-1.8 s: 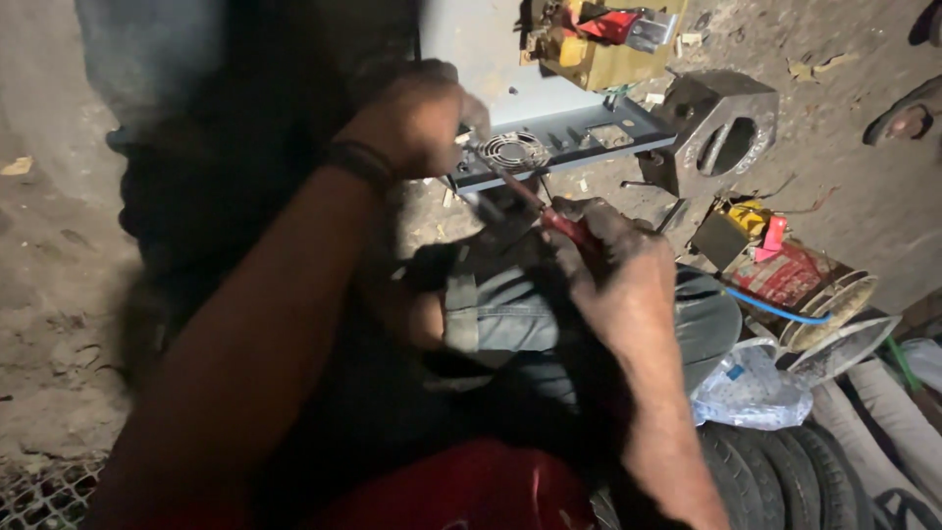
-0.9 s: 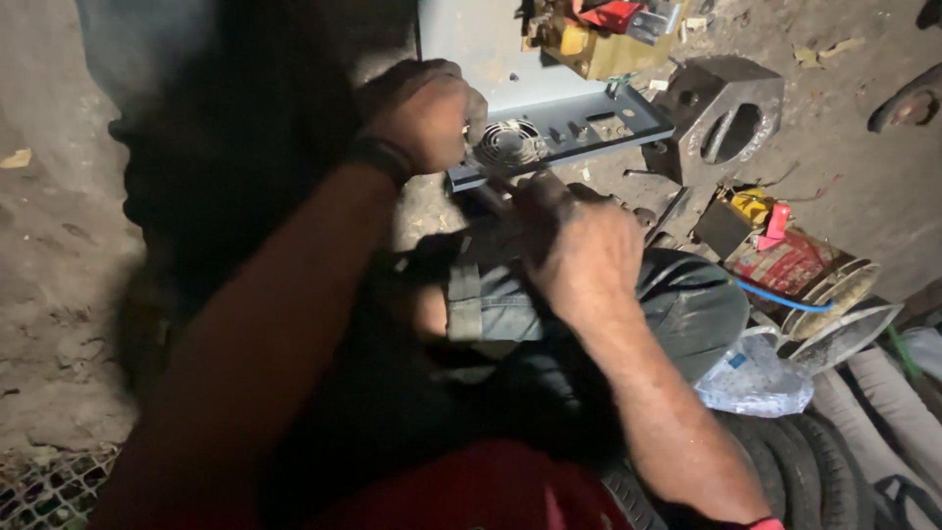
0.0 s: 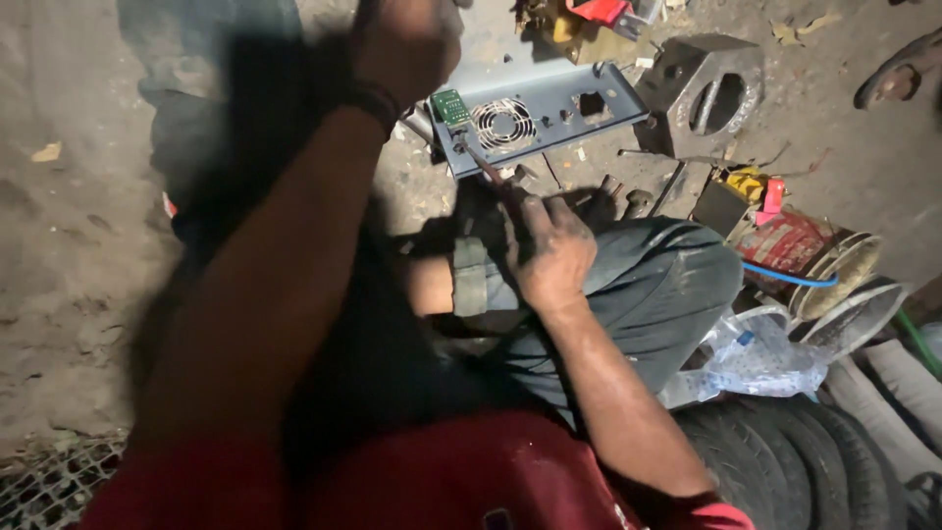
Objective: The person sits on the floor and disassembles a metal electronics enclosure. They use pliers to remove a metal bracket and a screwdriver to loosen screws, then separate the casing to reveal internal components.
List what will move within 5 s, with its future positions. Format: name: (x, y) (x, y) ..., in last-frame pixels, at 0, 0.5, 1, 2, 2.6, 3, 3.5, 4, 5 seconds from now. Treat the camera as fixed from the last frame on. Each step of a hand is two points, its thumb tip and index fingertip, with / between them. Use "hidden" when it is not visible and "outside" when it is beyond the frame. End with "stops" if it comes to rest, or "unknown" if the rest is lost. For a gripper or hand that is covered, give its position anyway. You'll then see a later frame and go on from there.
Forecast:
grey metal enclosure with yellow transformer: (530, 50) (534, 40) (533, 5) hidden outside outside (530, 15) (532, 19) (536, 19)
red-handled screwdriver: (500, 184) (610, 134) (698, 135) (694, 121) (707, 123) (760, 142) (696, 108) (682, 73) (685, 79)
right hand: (511, 230)/(526, 203) (612, 170)/(635, 152) (701, 155)/(685, 153) (704, 163)/(683, 142) (703, 158)/(693, 143) (739, 178)/(730, 171) (675, 152)/(684, 129) (595, 73)/(663, 63) (598, 86)/(663, 65)

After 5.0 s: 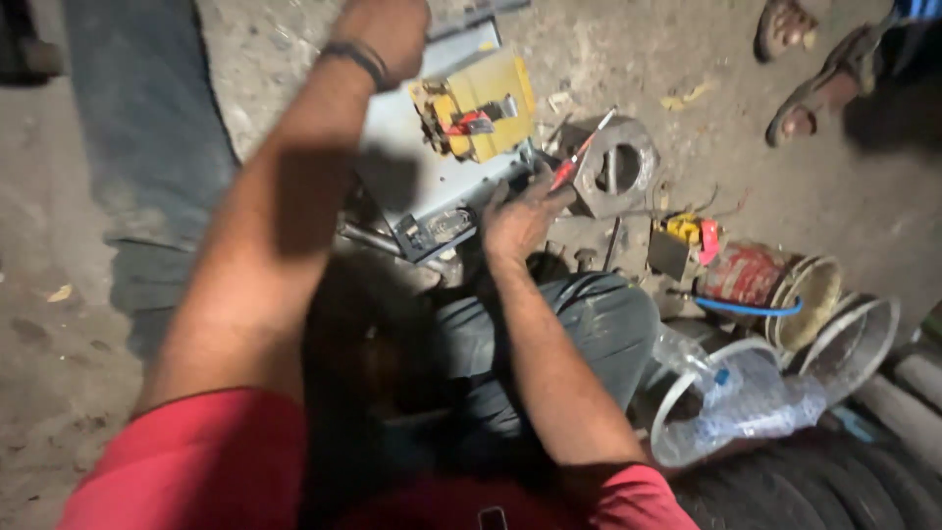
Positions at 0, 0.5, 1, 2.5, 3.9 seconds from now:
grey metal enclosure with yellow transformer: (446, 132) (434, 139) (442, 144) (427, 129) (342, 115)
red-handled screwdriver: (575, 159) (577, 159) (577, 157) hidden (564, 103)
left hand: (415, 39)/(411, 36) (364, 78)/(357, 67) (364, 85)/(345, 65) (374, 114)/(383, 126) (208, 45)/(240, 84)
right hand: (506, 174)/(555, 151) (506, 169)/(554, 143) (513, 162)/(556, 143) (617, 138)/(608, 121) (567, 135)/(556, 120)

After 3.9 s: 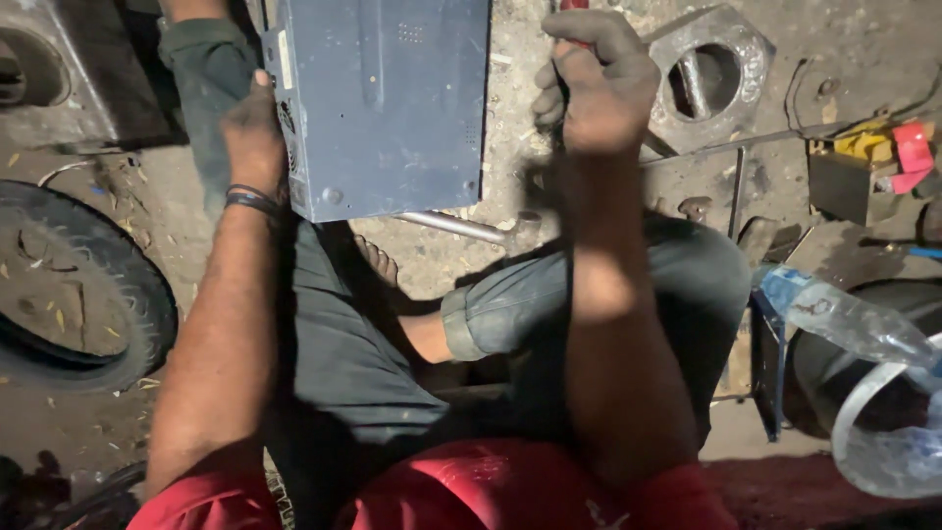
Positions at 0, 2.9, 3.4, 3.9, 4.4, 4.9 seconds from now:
grey metal enclosure with yellow transformer: (383, 100) hidden hidden (431, 88) (405, 139) (408, 138)
red-handled screwdriver: (574, 7) (595, 104) stops
right hand: (566, 45)/(550, 31) (497, 96)/(486, 84) (447, 91)/(444, 51) outside/(821, 10) (757, 83)/(761, 76) (697, 125)/(690, 116)

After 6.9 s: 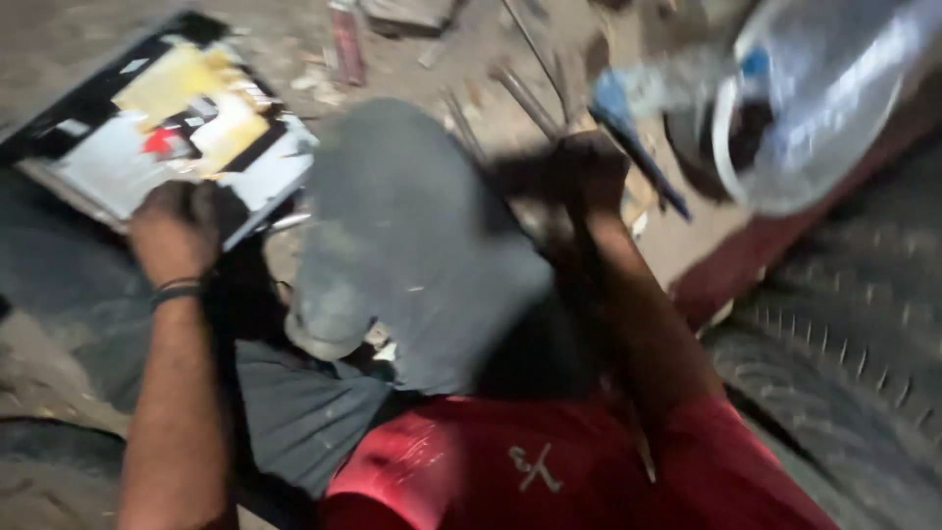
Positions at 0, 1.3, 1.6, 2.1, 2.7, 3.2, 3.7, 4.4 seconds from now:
grey metal enclosure with yellow transformer: (169, 140) (132, 133) (152, 136) (188, 156) (165, 163) (165, 163) (175, 152) (182, 154)
red-handled pliers: hidden (557, 245) (535, 220) (498, 182) (376, 54) (138, 241) (173, 223) (160, 211)
dark blue worn metal casing panel: (626, 169) (639, 176) (624, 135) stops
left hand: (206, 189)/(196, 193) (235, 238)/(201, 228) (240, 236)/(220, 222) (268, 213)/(238, 215) (302, 269)/(264, 223) (151, 258)/(141, 256) (189, 242)/(161, 237) (178, 236)/(151, 205)
right hand: (574, 130)/(570, 141) (558, 152)/(570, 145) (524, 215)/(533, 208) (546, 251)/(556, 247) (368, 67)/(362, 42) (270, 13)/outside (229, 40)/(230, 25) (213, 56)/(212, 57)

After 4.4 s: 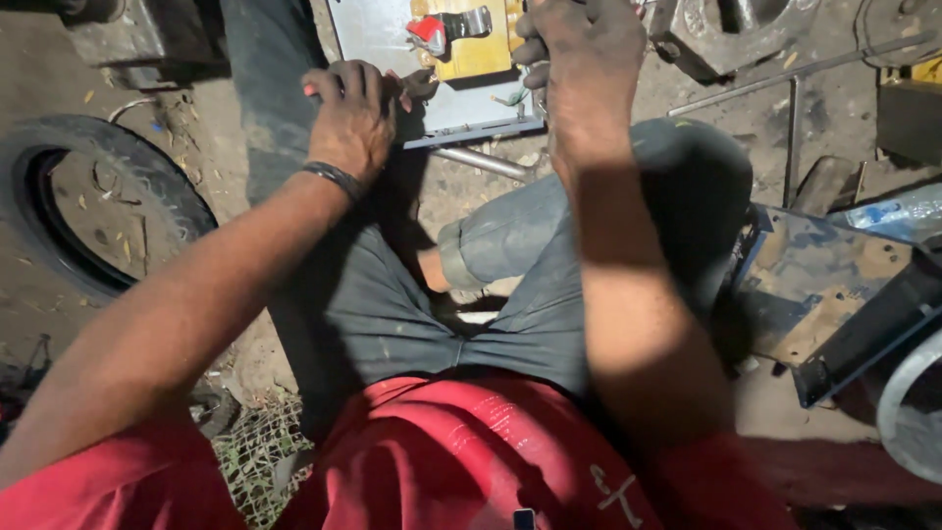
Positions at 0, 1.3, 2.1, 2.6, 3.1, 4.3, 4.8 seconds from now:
red-handled pliers: (386, 87) (383, 78) (394, 92) (392, 84) (392, 84) (399, 105) (405, 106)
left hand: (383, 115)/(381, 76) (400, 127)/(375, 88) (396, 110)/(376, 79) (397, 127)/(369, 97) (394, 109)/(373, 82) (417, 126)/(408, 106) (424, 120)/(414, 100)
right hand: (542, 2)/(537, 0) outside/(549, 13) (537, 1)/(528, 20) outside/(523, 12) outside outside outside

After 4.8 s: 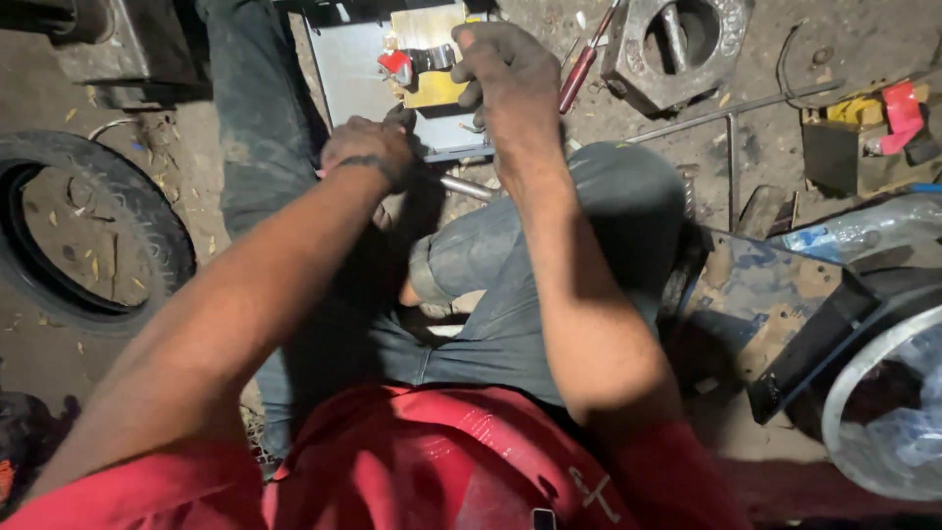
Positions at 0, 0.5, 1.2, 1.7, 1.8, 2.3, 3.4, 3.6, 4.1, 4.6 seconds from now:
grey metal enclosure with yellow transformer: (400, 81) (403, 81) (402, 79) (383, 73) (389, 75) (397, 74) (408, 78) (407, 71) (401, 70) (431, 100)
red-handled pliers: (380, 132) (381, 133) (414, 129) (444, 126) (485, 113) (485, 112) (471, 125) (487, 83) (491, 71) (478, 40)
left hand: (397, 146)/(389, 128) (411, 144)/(395, 127) (420, 160)/(405, 163) (422, 158)/(416, 134) (410, 87)/(412, 96) (419, 97)/(402, 87) (418, 90)/(407, 81) (413, 99)/(394, 88) (390, 156)/(391, 156) (475, 191)/(467, 190)
right hand: (465, 41)/(456, 35) (460, 43)/(453, 38) (461, 30)/(453, 29) (436, 76)/(415, 49) (459, 36)/(456, 34) (459, 63)/(461, 56) (445, 67)/(448, 58) (463, 70)/(469, 41) (479, 96)/(484, 53) (476, 98)/(470, 56)

